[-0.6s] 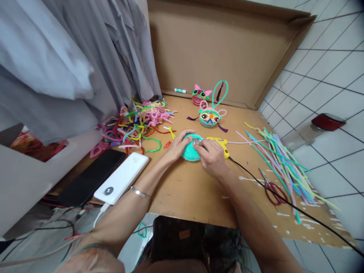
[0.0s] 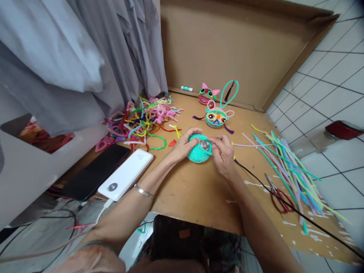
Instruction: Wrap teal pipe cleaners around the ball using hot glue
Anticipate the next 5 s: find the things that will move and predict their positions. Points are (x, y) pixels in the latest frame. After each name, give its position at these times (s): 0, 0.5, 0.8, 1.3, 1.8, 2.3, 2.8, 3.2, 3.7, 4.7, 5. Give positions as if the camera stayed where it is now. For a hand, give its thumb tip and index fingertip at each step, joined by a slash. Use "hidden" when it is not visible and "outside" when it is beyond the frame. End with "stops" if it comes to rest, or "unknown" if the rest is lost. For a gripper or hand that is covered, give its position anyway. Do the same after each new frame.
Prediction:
right hand: (214, 145)/(206, 141) (212, 145)/(204, 142) (210, 144)/(202, 141) (204, 149)/(205, 149) (204, 148)/(206, 152) (204, 148)/(202, 148) stops

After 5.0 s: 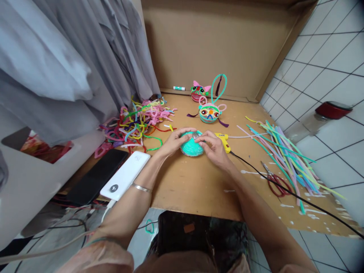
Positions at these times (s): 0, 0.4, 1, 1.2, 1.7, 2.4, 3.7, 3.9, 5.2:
left hand: (193, 137)/(195, 132) (192, 136)/(195, 132) (192, 139)/(196, 131) (192, 139)/(195, 129) (193, 137)/(192, 132) (192, 135)/(193, 133) (198, 145)/(192, 129) (196, 146)/(192, 131) (197, 151)/(198, 133)
right hand: (199, 142)/(194, 144) (199, 142)/(194, 144) (200, 140)/(196, 137) (205, 137)/(199, 131) (204, 139)/(197, 132) (192, 152)/(196, 131) (193, 149)/(198, 131) (198, 145)/(198, 134) (198, 141)/(194, 141)

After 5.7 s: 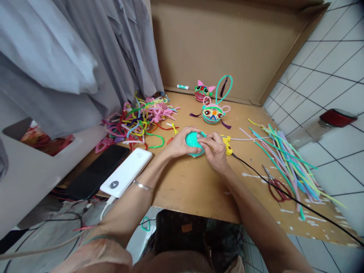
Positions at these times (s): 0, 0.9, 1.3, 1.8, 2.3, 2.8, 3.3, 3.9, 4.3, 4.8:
left hand: (201, 151)/(201, 133) (196, 136)/(198, 131) (197, 138)/(197, 132) (197, 139)/(197, 131) (196, 138)/(196, 131) (199, 139)/(197, 132) (199, 140)/(197, 132) (198, 140)/(197, 132) (199, 140)/(198, 132) (199, 144)/(197, 132)
right hand: (201, 142)/(196, 143) (203, 142)/(204, 141) (203, 141)/(206, 142) (205, 141)/(201, 140) (207, 143)/(199, 142) (202, 141)/(201, 143) stops

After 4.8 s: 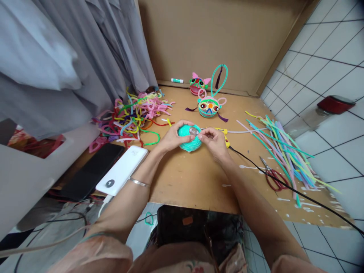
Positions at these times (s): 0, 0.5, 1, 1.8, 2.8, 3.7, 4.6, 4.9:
left hand: (195, 138)/(192, 127) (194, 139)/(192, 126) (192, 137)/(191, 125) (187, 129)/(190, 124) (186, 127)/(188, 125) (186, 126)/(188, 124) (191, 134)/(189, 125) (190, 136)/(188, 125)

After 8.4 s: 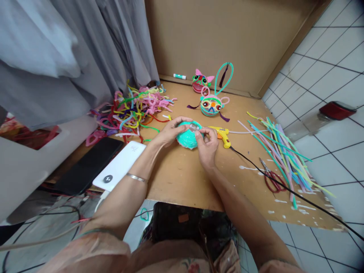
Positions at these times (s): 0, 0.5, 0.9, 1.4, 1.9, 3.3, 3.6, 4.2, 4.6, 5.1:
left hand: (190, 128)/(191, 123) (189, 127)/(191, 122) (191, 128)/(192, 122) (191, 133)/(190, 122) (190, 132)/(188, 121) (183, 132)/(191, 123) (193, 143)/(193, 122) (197, 145)/(199, 125) (197, 145)/(200, 126) (194, 134)/(187, 117)
right hand: (198, 132)/(199, 134) (197, 133)/(199, 132) (197, 132)/(200, 133) (200, 133)/(199, 131) (197, 133)/(198, 130) (196, 132)/(202, 128) (198, 133)/(202, 129) (199, 132)/(201, 129) (201, 128)/(201, 130) (226, 123)/(224, 121)

